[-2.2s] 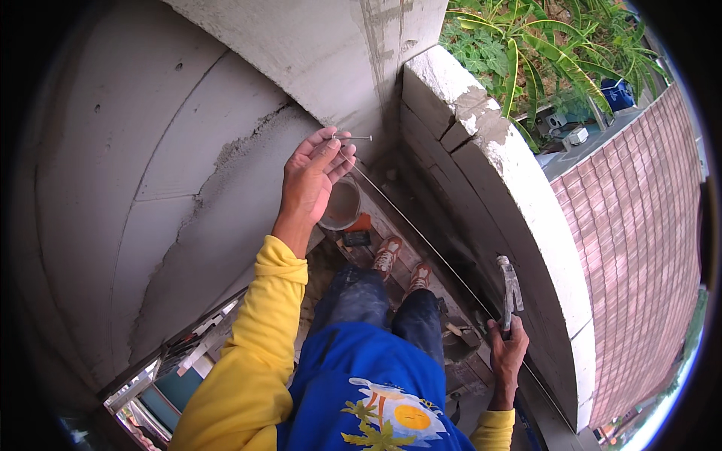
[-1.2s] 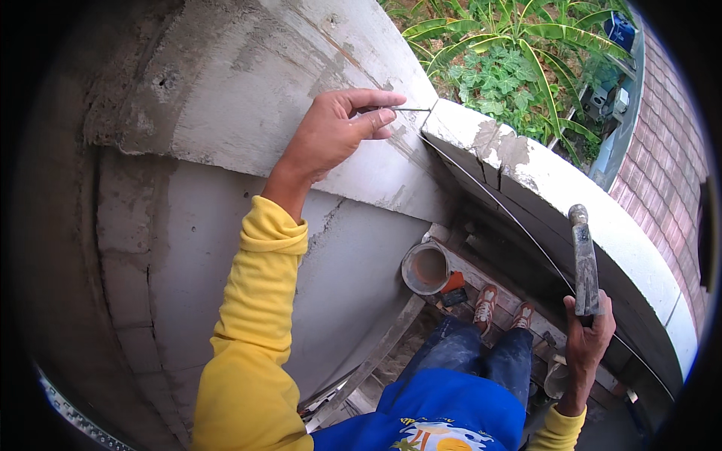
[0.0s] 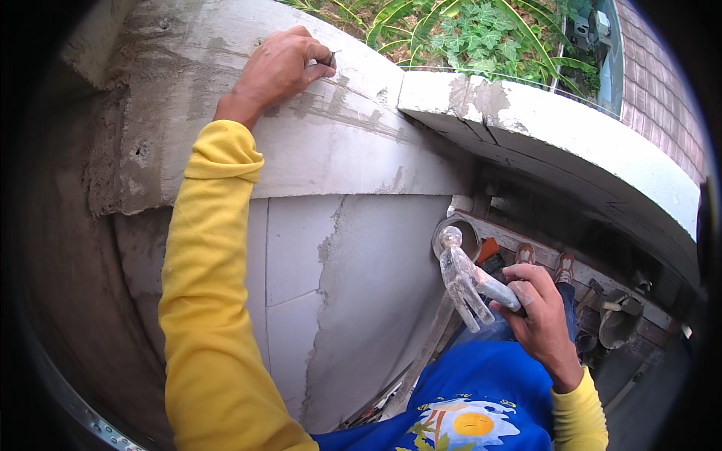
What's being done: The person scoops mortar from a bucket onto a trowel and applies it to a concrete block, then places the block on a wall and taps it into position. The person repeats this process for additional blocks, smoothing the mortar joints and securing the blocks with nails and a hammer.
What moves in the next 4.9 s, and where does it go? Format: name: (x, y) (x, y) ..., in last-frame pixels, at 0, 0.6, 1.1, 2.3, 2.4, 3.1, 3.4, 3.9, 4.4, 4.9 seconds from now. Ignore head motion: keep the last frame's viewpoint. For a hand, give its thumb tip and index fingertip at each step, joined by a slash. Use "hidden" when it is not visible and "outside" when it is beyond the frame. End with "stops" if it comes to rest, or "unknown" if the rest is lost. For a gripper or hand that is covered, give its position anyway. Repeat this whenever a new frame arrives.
claw hammer with grey and orange handle: (487, 285) (480, 230) (406, 108) (494, 125) (484, 132) (496, 140) (488, 132) (512, 258) (567, 319) (566, 316)
steel nail: (332, 59) (335, 65) (334, 70) (337, 73) (337, 74) (335, 71) (333, 70) (330, 75) (336, 71) (336, 71)
thin white string line: (513, 78) (516, 69) (510, 65) (486, 69) (487, 71) (493, 68) (492, 72) (521, 85) (688, 236) (688, 236)
left hand: (328, 67)/(324, 62) (324, 71)/(319, 70) (322, 75)/(314, 77) (322, 83)/(320, 84) (324, 82)/(322, 83) (327, 76)/(320, 80) (329, 76)/(327, 72) (323, 76)/(330, 69) (321, 76)/(330, 57) (364, 116)/(341, 74)
right hand: (498, 307)/(510, 291) (464, 268)/(479, 244) (391, 147)/(404, 130) (396, 136)/(408, 133) (397, 136)/(407, 133) (419, 137)/(414, 138) (408, 133)/(411, 136) (501, 271)/(509, 263) (563, 333)/(568, 333) (561, 330)/(566, 334)

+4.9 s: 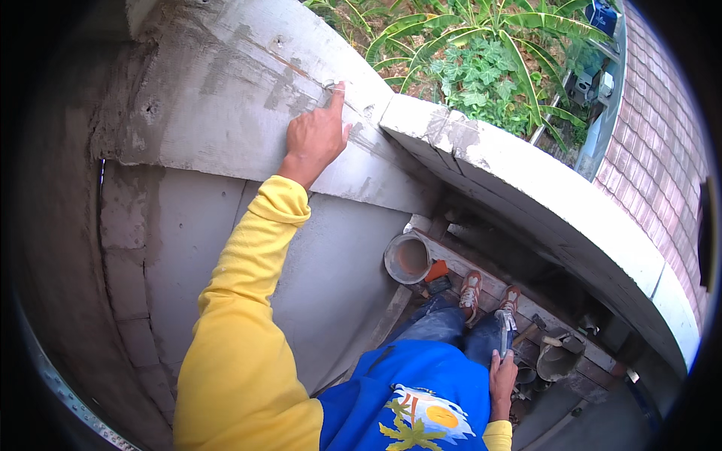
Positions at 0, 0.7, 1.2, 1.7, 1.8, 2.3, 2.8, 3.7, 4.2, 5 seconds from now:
claw hammer with grey and orange handle: (503, 341) (502, 345) (493, 340) (489, 343) (483, 345) (487, 344) (504, 344) (512, 347) (516, 344) (516, 342)
thin white string line: (519, 186) (519, 186) (519, 186) (519, 186) (519, 186) (519, 186) (519, 186) (519, 186) (519, 186) (503, 156)
left hand: (348, 125)/(338, 83) (345, 125)/(332, 79) (400, 269)/(407, 252) (438, 352)/(431, 325) (441, 352)/(430, 323) (457, 342)/(448, 314) (470, 338)/(457, 322) (477, 339)/(464, 324) (467, 307)/(459, 306) (322, 99)/(314, 111)
right hand: (497, 352)/(502, 356) (493, 356)/(500, 360) (486, 358)/(492, 360) (481, 359)/(489, 357) (477, 361)/(485, 357) (484, 361)/(490, 357) (499, 360)/(508, 359) (507, 362)/(517, 361) (511, 361)/(521, 360) (511, 357)/(526, 356)

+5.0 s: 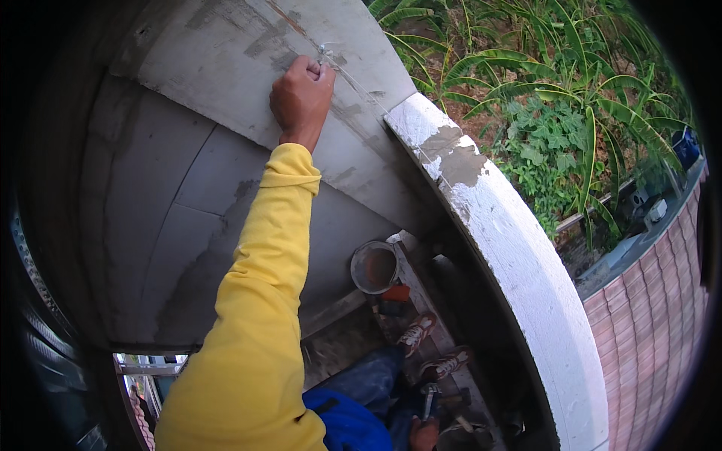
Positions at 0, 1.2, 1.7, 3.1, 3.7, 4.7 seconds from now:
claw hammer with grey and orange handle: (428, 406) (428, 407) (421, 405) (323, 197) (295, 52) (317, 66)
thin white string line: (479, 214) (470, 209) (461, 205) (461, 205) hidden hidden
left hand: (329, 66)/(315, 74) (362, 120)/(352, 126) (340, 86)/(344, 67) (125, 29)/(127, 12) (144, 23)/(137, 11) (145, 22)/(139, 10)
right hand: (414, 417)/(429, 424) (415, 418)/(429, 418) (408, 416)/(421, 419) (306, 218)/(318, 213) (274, 61)/(277, 77) (289, 71)/(301, 86)

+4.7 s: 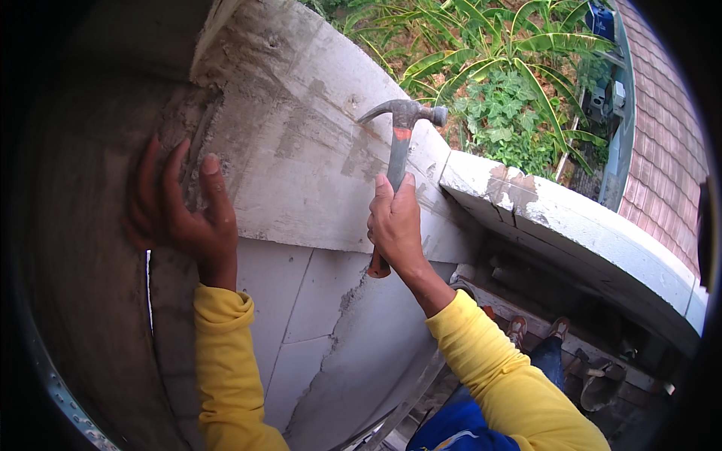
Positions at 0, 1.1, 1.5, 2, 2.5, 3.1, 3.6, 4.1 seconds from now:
claw hammer with grey and orange handle: (397, 165) (410, 208) (414, 148) (406, 137) (396, 163) (370, 149) (378, 135) (379, 138)
right hand: (378, 178)/(385, 187) (402, 221)/(412, 227) (380, 160)/(403, 159) (369, 148)/(393, 151) (369, 175)/(384, 178) (354, 162)/(360, 176) (360, 149)/(369, 162) (361, 154)/(375, 161)

